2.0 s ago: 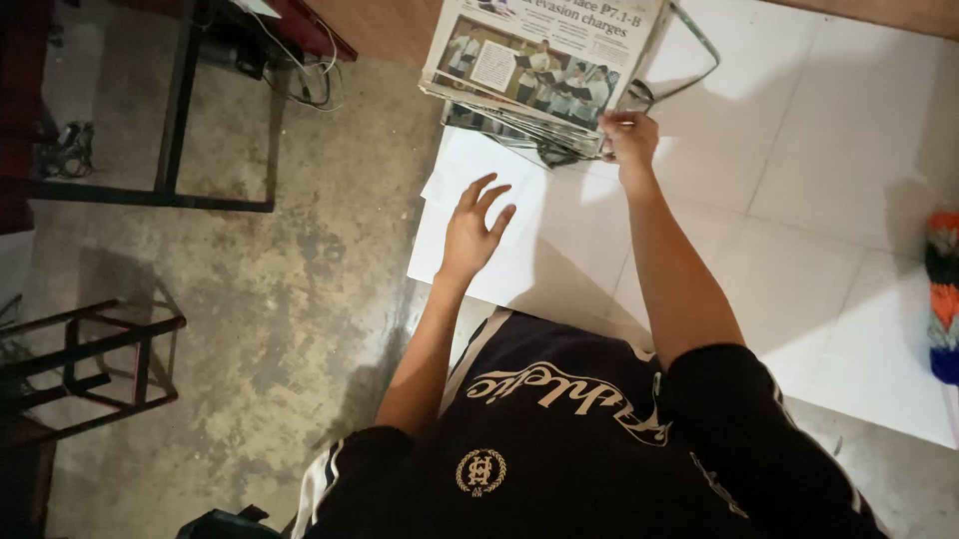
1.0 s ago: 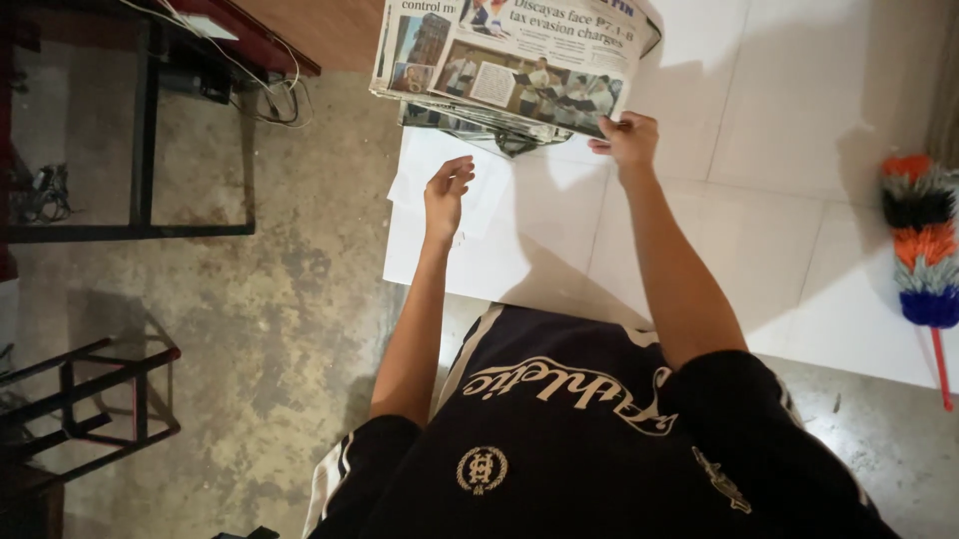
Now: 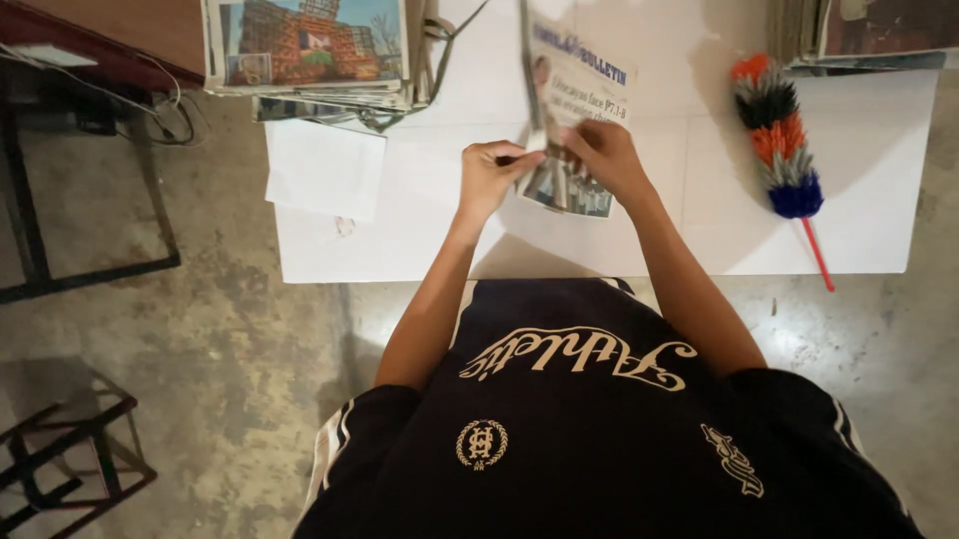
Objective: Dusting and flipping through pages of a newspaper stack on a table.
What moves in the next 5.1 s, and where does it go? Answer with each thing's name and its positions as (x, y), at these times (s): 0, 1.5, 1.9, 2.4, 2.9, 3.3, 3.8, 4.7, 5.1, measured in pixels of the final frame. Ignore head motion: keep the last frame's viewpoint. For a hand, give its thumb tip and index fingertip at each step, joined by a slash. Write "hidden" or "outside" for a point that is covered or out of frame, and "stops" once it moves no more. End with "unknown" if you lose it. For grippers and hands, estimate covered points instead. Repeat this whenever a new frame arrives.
Manila Bulletin newspaper: (577, 108) (613, 95) (593, 80) (566, 83) (561, 98) (569, 86) (565, 83) (547, 115) (554, 125)
multicolored feather duster: (781, 147) (781, 147) (781, 147) (765, 104) (542, 114) (542, 65) (580, 25) (600, 137) (637, 146)
left hand: (538, 156)/(536, 155) (612, 124)/(611, 99) (480, 27)/(478, 0) (524, 172)/(505, 142) (504, 213)/(508, 174) (513, 226)/(506, 174) (495, 221)/(499, 182) (483, 223)/(479, 190) (485, 230)/(473, 190)
right hand: (565, 131)/(568, 146) (695, 39)/(699, 35) (784, 179)/(834, 169) (771, 224)/(773, 224) (630, 199)/(634, 195) (624, 159)/(629, 161) (635, 136)/(634, 135) (619, 252)/(623, 258) (642, 255)/(640, 267)

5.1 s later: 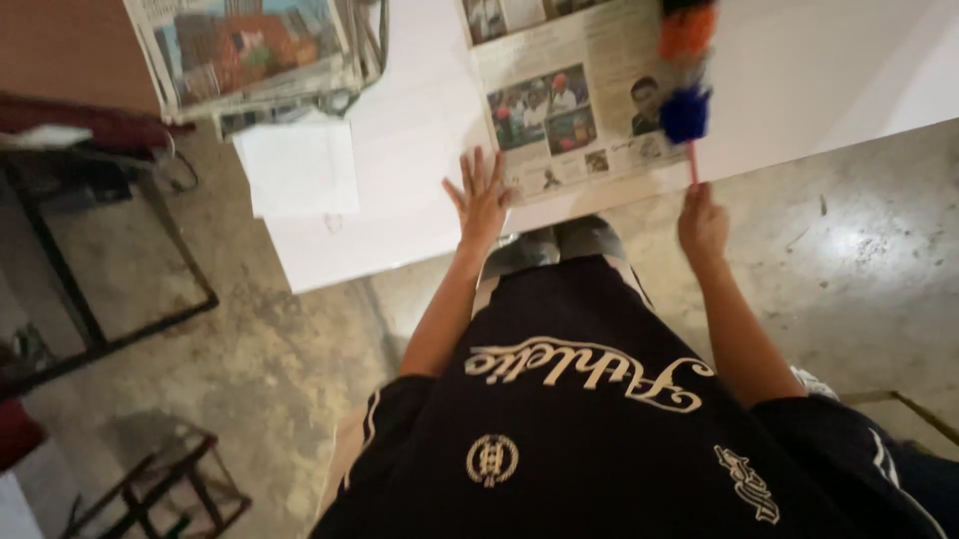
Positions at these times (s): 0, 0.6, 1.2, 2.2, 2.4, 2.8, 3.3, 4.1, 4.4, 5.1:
Manila Bulletin newspaper: (572, 63) (562, 36) (602, 31) (591, 5) (594, 1) (619, 11) (540, 44) (597, 29) (592, 22) (595, 36)
multicolored feather duster: (686, 60) outside outside outside outside outside outside (580, 6) (552, 11) (570, 67)
left hand: (517, 194)/(496, 154) (511, 194)/(497, 154) (521, 183)/(515, 145) (653, 153)/(651, 130) (644, 144)/(653, 131) (546, 108)/(546, 105) (436, 187)/(436, 185) (469, 209)/(478, 201) (493, 180)/(458, 179) (554, 179)/(520, 158)
right hand: (690, 187)/(690, 201) (635, 120)/(641, 113) (692, 76)/(701, 87) (785, 127)/(773, 155) (788, 124)/(775, 156) (779, 89)/(762, 125) (699, 76)/(699, 57) (690, 66)/(697, 71) (678, 57)/(684, 60) (708, 33)/(705, 30)

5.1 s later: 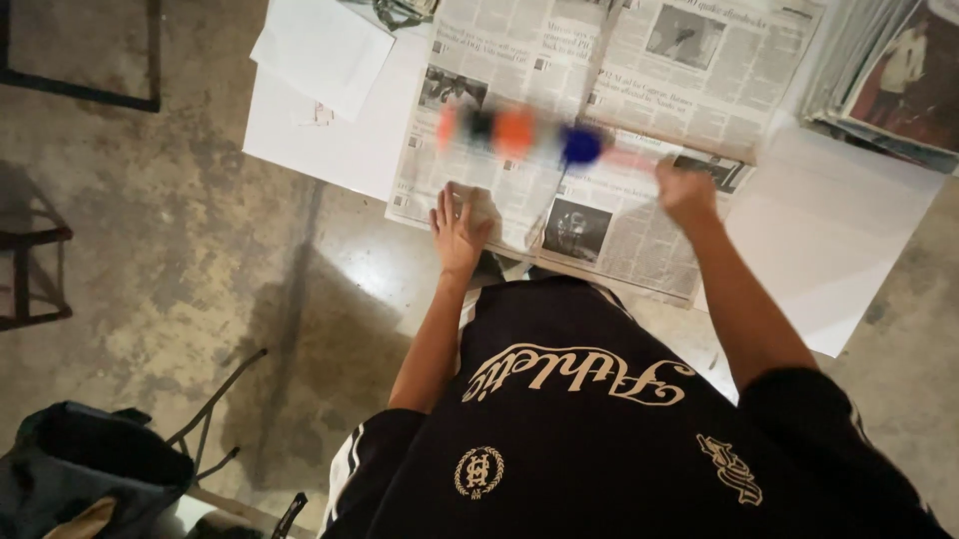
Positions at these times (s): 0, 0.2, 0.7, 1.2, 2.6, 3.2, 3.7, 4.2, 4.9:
Manila Bulletin newspaper: (578, 123) (580, 121) (571, 128) (551, 128) (520, 115) (529, 122) (554, 127) (588, 131) (599, 137)
multicolored feather duster: (524, 135) (637, 36) (737, 83) (563, 191) (658, 125) (765, 155) (655, 147) (650, 123) (540, 79)
left hand: (490, 223)/(469, 189) (489, 224)/(467, 194) (487, 228)/(474, 195) (477, 214)/(475, 179) (578, 276)/(577, 260) (530, 210)/(530, 207) (411, 215)/(413, 210) (415, 211)/(416, 221) (423, 217)/(429, 231)
right hand: (665, 173)/(664, 169) (669, 136)/(670, 146) (714, 192)/(717, 198) (630, 305)/(640, 304) (678, 252)/(669, 271) (708, 269)/(686, 288) (661, 274)/(660, 281) (662, 258)/(660, 263) (635, 185)/(639, 189)

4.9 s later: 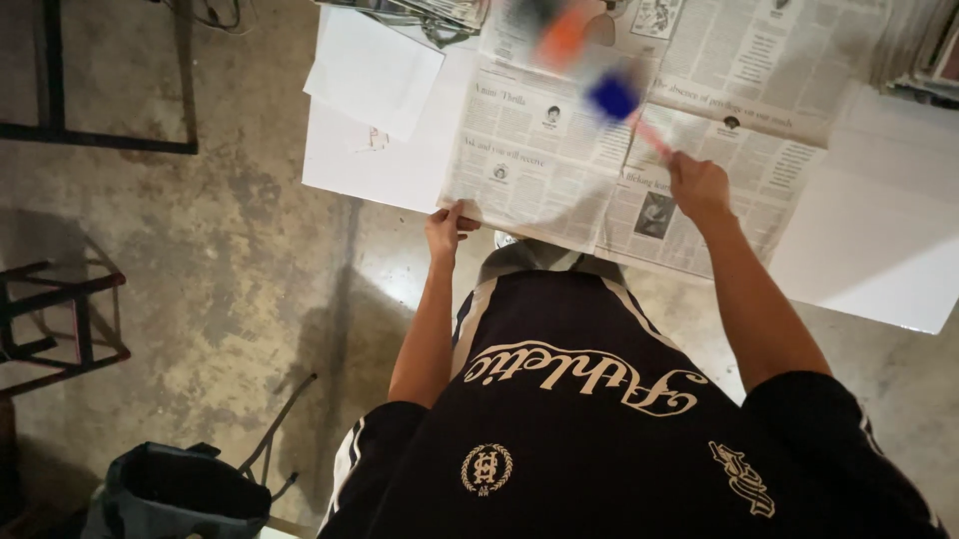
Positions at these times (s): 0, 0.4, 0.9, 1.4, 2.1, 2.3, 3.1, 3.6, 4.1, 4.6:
Manila Bulletin newspaper: (641, 105) (643, 109) (630, 105) (615, 104) (590, 119) (588, 126) (586, 113) (576, 98) (564, 95) (562, 93)
multicolored feather duster: (574, 48) (566, 35) (535, 188) (626, 69) (766, 105) (641, 114) (737, 136) (741, 77) (781, 75) (832, 107)
left hand: (460, 201)/(467, 216) (450, 197)/(466, 216) (440, 196)/(451, 205) (480, 196)/(469, 192) (562, 193)/(555, 194) (561, 195)/(553, 196) (534, 192)/(537, 185) (525, 195)/(525, 184) (621, 249)/(620, 238) (605, 218)/(608, 222)
right hand: (681, 153)/(685, 157) (680, 125)/(687, 137) (679, 200)/(681, 198) (694, 204)/(698, 201) (714, 250)/(705, 254) (701, 252)/(701, 249) (751, 278)/(752, 288) (766, 223)/(767, 232) (768, 177)/(749, 210) (771, 244)/(746, 267)

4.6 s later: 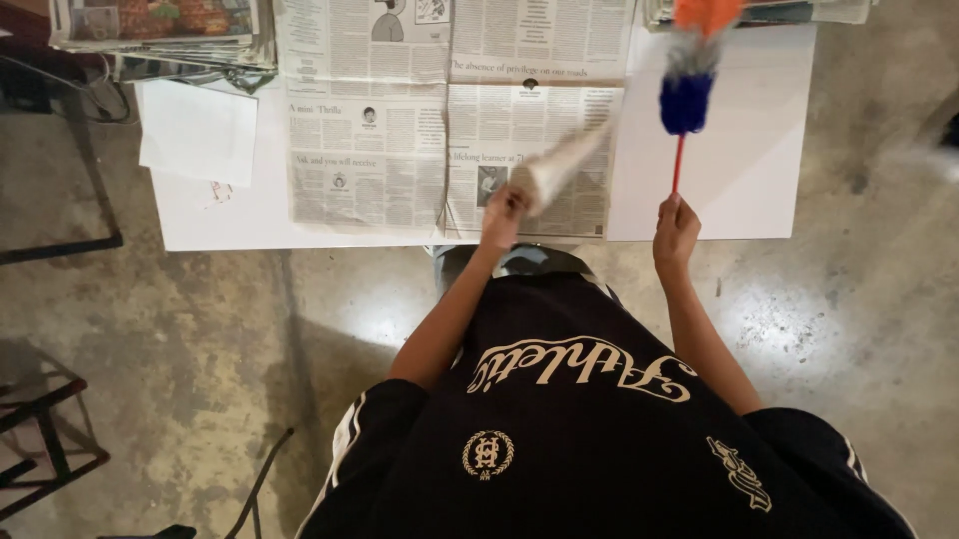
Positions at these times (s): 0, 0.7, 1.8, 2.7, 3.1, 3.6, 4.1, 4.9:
Manila Bulletin newspaper: (450, 90) (484, 95) (540, 92) (529, 102) (502, 97) (483, 105) (474, 105) (472, 103)
multicolored feather duster: (695, 48) (554, 101) (490, 101) (577, 18) (480, 45) (655, 71) (618, 159) (646, 83)
left hand: (524, 201)/(527, 204) (365, 206)/(376, 191) (374, 221)/(395, 237) (363, 214)/(386, 224) (370, 210)/(359, 208) (430, 216)/(414, 199) (407, 202)/(408, 199) (497, 224)/(500, 214)
right hand: (677, 191)/(661, 218) (630, 218)/(631, 231) (614, 169)/(616, 165) (613, 99)/(621, 113) (570, 173)/(573, 174) (665, 185)/(662, 195) (669, 276)/(670, 281) (682, 199)/(677, 204)

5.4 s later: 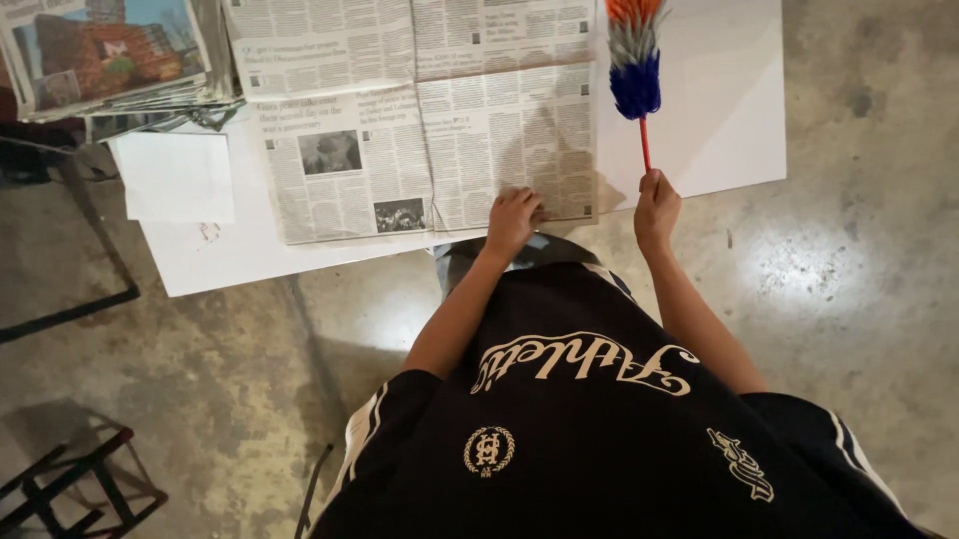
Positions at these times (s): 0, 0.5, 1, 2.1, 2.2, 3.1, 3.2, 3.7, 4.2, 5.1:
Manila Bulletin newspaper: (417, 87) (420, 88) (458, 85) (496, 94) (496, 95) (491, 107) (482, 105) (466, 94) (423, 92) (409, 81)
multicolored feather duster: (634, 45) (675, 39) (626, 32) (507, 2) outside (530, 19) (495, 41) (625, 33) (571, 130) (581, 57)
left hand: (547, 215)/(540, 204) (518, 177)/(513, 177) (378, 184)/(379, 169) (338, 236)/(357, 237) (336, 236)/(358, 236) (329, 243)/(335, 266) (340, 241)/(340, 248) (385, 210)/(381, 206) (351, 200)/(355, 204) (522, 205)/(520, 201)
right hand: (656, 169)/(645, 191) (670, 172)/(650, 195) (646, 178)/(636, 202) (584, 93)/(588, 91) (575, 78)/(577, 82) (563, 125)/(563, 127) (555, 157)/(561, 168) (632, 159)/(624, 169) (641, 239)/(646, 240) (633, 194)/(628, 214)

